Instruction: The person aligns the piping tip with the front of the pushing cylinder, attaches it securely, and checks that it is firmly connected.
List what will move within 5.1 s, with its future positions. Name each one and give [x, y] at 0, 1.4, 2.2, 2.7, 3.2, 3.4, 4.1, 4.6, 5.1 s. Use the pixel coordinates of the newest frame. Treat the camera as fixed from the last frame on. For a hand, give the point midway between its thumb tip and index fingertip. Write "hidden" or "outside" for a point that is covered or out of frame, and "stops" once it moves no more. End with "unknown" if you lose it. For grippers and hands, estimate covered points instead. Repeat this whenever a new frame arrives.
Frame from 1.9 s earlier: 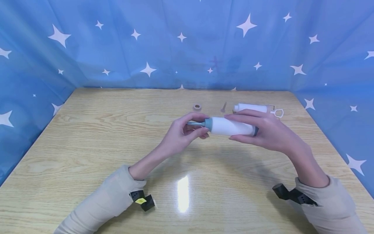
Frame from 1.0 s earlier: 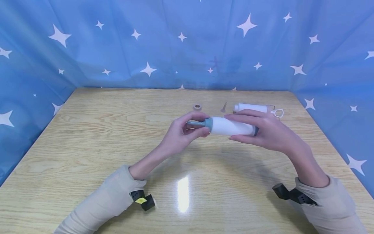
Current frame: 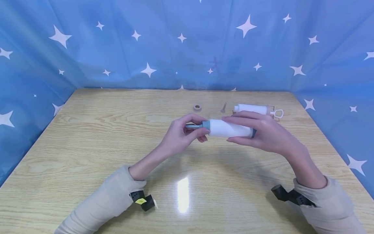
white piping cylinder with teal end: [232, 129] [232, 129] [229, 125] [225, 121] [220, 118] [218, 117] [214, 121] [211, 123] [209, 125]
teal piping tip with screw collar: [201, 126] [201, 127] [198, 121] [194, 118] [189, 116] [188, 115] [187, 118] [185, 120] [184, 123]
left hand: [212, 128] [212, 129] [207, 124] [202, 121] [198, 117] [197, 116] [196, 119] [194, 121] [193, 124]
right hand: [232, 131] [232, 132] [235, 128] [240, 126] [242, 121] [242, 120] [237, 124] [233, 125] [231, 127]

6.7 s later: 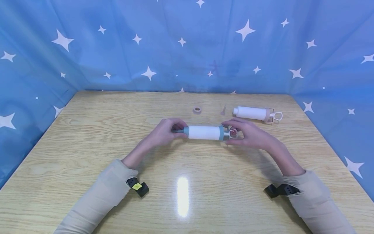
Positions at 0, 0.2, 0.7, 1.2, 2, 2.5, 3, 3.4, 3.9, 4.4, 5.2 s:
left hand: [192, 133] [192, 134] [191, 136] [191, 137] [192, 135] [191, 133] [190, 129] [189, 127] [188, 124] [187, 118] [187, 114]
right hand: [229, 134] [229, 135] [228, 136] [228, 137] [230, 133] [231, 132] [232, 129] [235, 123] [238, 120] [240, 115] [236, 110]

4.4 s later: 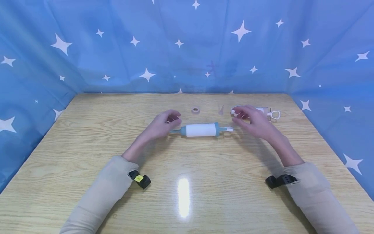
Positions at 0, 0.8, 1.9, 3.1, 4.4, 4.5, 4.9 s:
left hand: [185, 118] [185, 114] [194, 112] [203, 109] [200, 115] [200, 114] [200, 111]
right hand: [237, 115] [233, 110] [227, 106] [223, 111] [224, 112] [224, 111] [225, 109]

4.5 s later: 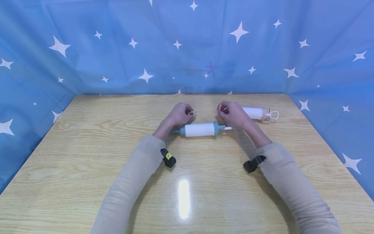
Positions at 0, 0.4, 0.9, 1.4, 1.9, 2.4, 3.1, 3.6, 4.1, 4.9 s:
pale pink screw collar: [192, 114] [192, 112] [193, 110] [194, 110] [195, 112] [196, 114] [197, 117] [197, 119] [198, 120] [200, 123]
slender pale pink piping tip: [220, 108] [220, 106] [219, 104] [217, 104] [216, 108] [215, 112] [210, 116] [208, 119] [206, 121] [205, 123]
left hand: [199, 115] [199, 112] [199, 110] [200, 109] [200, 112] [201, 115] [202, 118] [201, 120] [202, 122] [204, 124]
right hand: [223, 112] [224, 110] [222, 106] [222, 107] [221, 109] [220, 112] [216, 118] [215, 121] [213, 122] [212, 125]

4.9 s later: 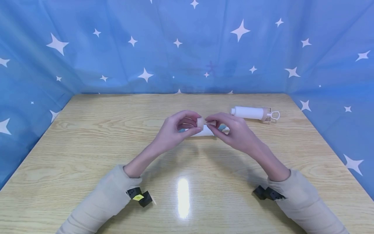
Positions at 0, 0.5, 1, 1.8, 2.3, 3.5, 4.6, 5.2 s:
pale pink screw collar: [200, 123] [201, 123] [201, 123] [201, 123] [202, 124] [204, 127] [207, 129] [206, 129]
slender pale pink piping tip: [206, 123] [203, 125] [201, 126] [197, 125] [198, 124] [197, 124] [197, 130] [197, 130]
left hand: [205, 124] [205, 124] [206, 124] [206, 125] [206, 125] [209, 128] [211, 130] [211, 130]

